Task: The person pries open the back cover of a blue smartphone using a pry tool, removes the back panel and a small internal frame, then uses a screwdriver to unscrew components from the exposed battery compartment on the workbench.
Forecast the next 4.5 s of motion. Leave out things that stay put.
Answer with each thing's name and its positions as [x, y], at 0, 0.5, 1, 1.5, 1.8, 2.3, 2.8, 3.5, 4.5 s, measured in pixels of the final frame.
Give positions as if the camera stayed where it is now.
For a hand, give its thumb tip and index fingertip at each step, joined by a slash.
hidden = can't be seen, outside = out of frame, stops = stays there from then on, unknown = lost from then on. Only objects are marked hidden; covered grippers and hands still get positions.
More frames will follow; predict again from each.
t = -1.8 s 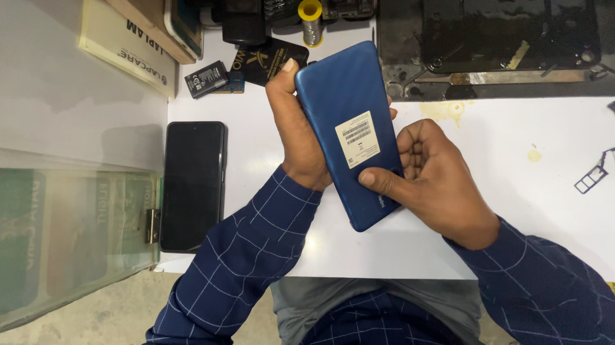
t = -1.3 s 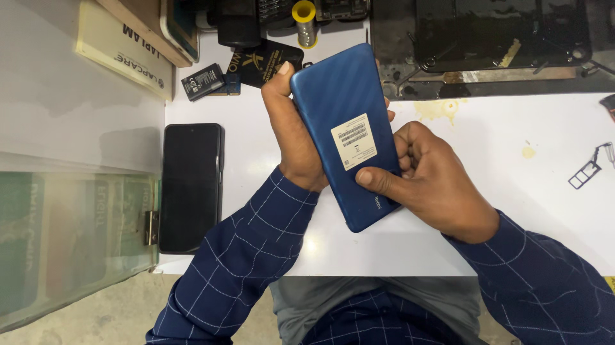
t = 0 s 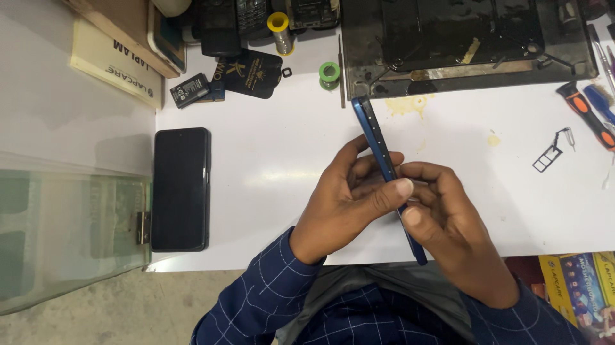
blue smartphone: [388, 177] [406, 166] [415, 168] [416, 169] [418, 168] [422, 167] [427, 164] [430, 154] [429, 163]
left hand: [403, 188]/[380, 137] [384, 176]/[395, 150] [391, 207]/[395, 156] [391, 210]/[391, 158] [391, 204]/[399, 165] [396, 221]/[400, 166] [398, 241]/[400, 165] [399, 226]/[404, 182] [419, 248]/[407, 185]
right hand: [409, 210]/[400, 174] [426, 181]/[422, 148] [438, 176]/[434, 148] [441, 177]/[439, 150] [440, 175]/[437, 150] [442, 178]/[440, 154] [448, 176]/[443, 155] [452, 167]/[426, 153] [445, 181]/[408, 198]

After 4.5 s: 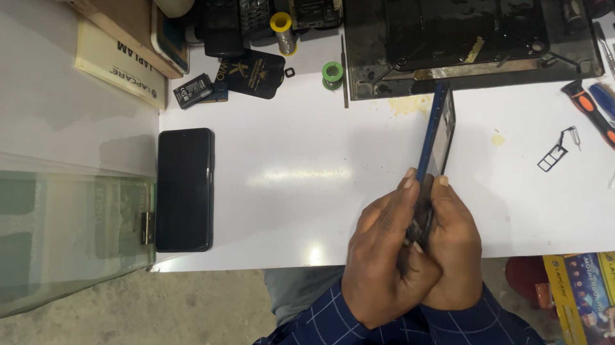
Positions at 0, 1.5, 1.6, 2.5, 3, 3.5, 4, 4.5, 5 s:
blue smartphone: [432, 163] [386, 152] [385, 152] [374, 144] [369, 146] [371, 136] [387, 152] [390, 161] [399, 170]
left hand: [423, 248]/[411, 186] [420, 154]/[396, 110] [416, 151]/[395, 110] [404, 182]/[385, 91] [400, 181]/[385, 95] [405, 158]/[374, 80] [404, 138]/[417, 133] [417, 157]/[406, 133] [428, 175]/[410, 139]
right hand: [448, 181]/[411, 198] [440, 119]/[436, 89] [439, 118]/[437, 91] [447, 113]/[402, 107] [428, 125]/[397, 111] [412, 129]/[423, 98] [449, 117]/[465, 101] [486, 116]/[475, 104] [516, 82]/[480, 120]

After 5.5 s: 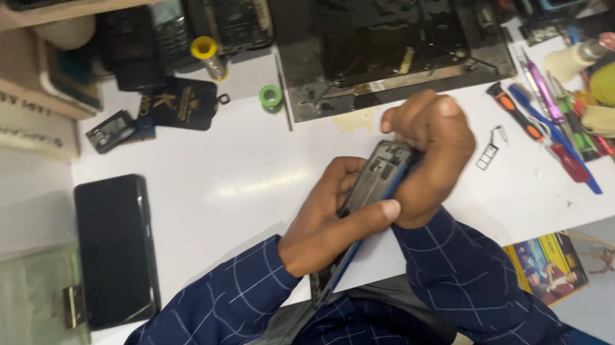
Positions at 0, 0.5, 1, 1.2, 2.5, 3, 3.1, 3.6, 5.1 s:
blue smartphone: [363, 213] [317, 208] [314, 205] [317, 202] [322, 193] [322, 193] [322, 193] [321, 194] [330, 190]
metal pry tool: hidden hidden hidden hidden [468, 170] [472, 173] [471, 175] [447, 154] [484, 224]
left hand: [388, 207]/[374, 175] [336, 173]/[339, 156] [330, 172]/[336, 155] [334, 177]/[337, 150] [346, 210]/[316, 145] [346, 210]/[316, 146] [347, 209]/[317, 144] [347, 210]/[317, 144] [358, 188]/[327, 147]
right hand: [452, 103]/[417, 146] [472, 134]/[475, 119] [533, 67]/[534, 67] [535, 63]/[544, 63] [462, 172]/[471, 153] [467, 176]/[476, 158] [465, 177]/[477, 159] [435, 170]/[441, 155] [493, 241]/[496, 227]

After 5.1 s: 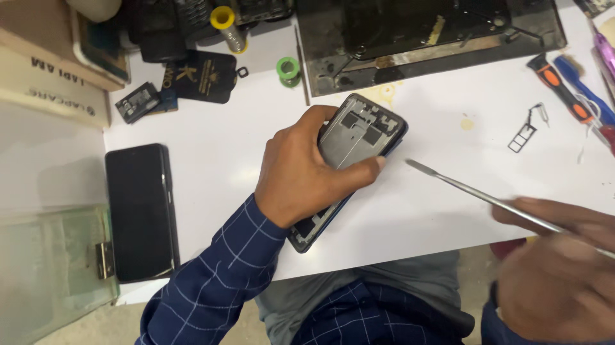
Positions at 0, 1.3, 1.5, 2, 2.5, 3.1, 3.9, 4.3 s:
metal pry tool: [514, 210] [465, 197] [474, 215] [483, 235] [458, 226] [458, 210] [462, 244] [485, 230]
left hand: [374, 165]/[345, 124] [379, 180]/[339, 134] [378, 182]/[336, 128] [380, 169]/[333, 132] [381, 166]/[334, 129] [384, 168]/[336, 128] [382, 163]/[335, 128] [383, 160]/[348, 138]
right hand: [523, 228]/[528, 214] [446, 209]/[457, 183] [437, 210]/[448, 200] [479, 243]/[479, 231] [440, 225]/[442, 213] [444, 208]/[452, 246] [449, 238]/[459, 223] [525, 244]/[511, 219]

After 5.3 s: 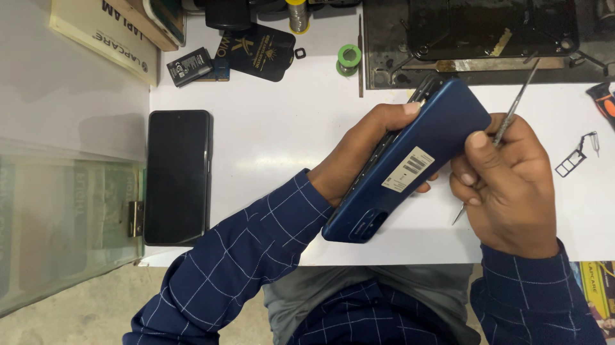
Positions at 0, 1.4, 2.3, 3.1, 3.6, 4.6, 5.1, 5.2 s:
blue smartphone: [407, 161] [380, 157] [383, 163] [378, 163] [382, 166] [384, 172] [375, 175] [375, 176]
metal pry tool: [498, 140] [419, 193] [524, 181] [514, 167] [544, 175] [517, 165] [495, 196] [493, 198]
left hand: [406, 105]/[442, 140] [416, 124]/[379, 91] [412, 121]/[399, 106] [412, 123]/[388, 99] [417, 130]/[386, 90] [418, 147]/[400, 77] [413, 140]/[400, 87] [413, 140]/[402, 88]
right hand: [479, 136]/[473, 129] [378, 211]/[396, 209] [593, 157]/[514, 173] [516, 161]/[486, 159] [564, 164]/[526, 155] [470, 171]/[471, 152] [447, 202]/[454, 188] [448, 204]/[451, 191]

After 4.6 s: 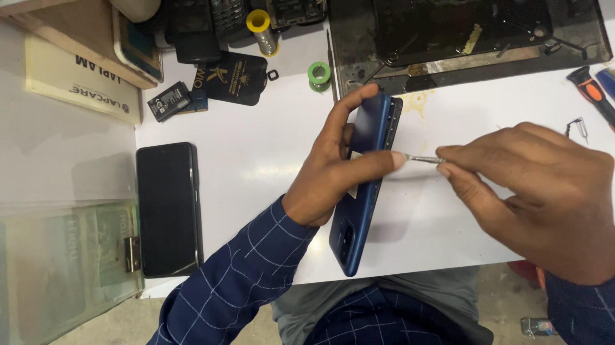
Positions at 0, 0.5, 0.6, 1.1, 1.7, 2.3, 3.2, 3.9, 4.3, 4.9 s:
metal pry tool: [490, 166] [475, 197] [475, 199] [466, 196] [479, 208] [479, 217] [470, 250] [476, 263] [461, 265] [470, 200]
left hand: [392, 158]/[371, 88] [387, 150]/[372, 98] [388, 150]/[374, 98] [391, 148]/[380, 104] [394, 150]/[382, 105] [402, 157]/[386, 108] [391, 149]/[382, 106] [393, 149]/[375, 103] [392, 148]/[374, 101] [382, 135]/[368, 93]
right hand: [446, 176]/[445, 156] [430, 207]/[436, 192] [431, 208]/[434, 194] [416, 204]/[419, 192] [412, 210]/[418, 201] [415, 225]/[424, 212] [407, 250]/[402, 236] [404, 262]/[410, 244] [401, 273]/[396, 258] [430, 220]/[413, 195]

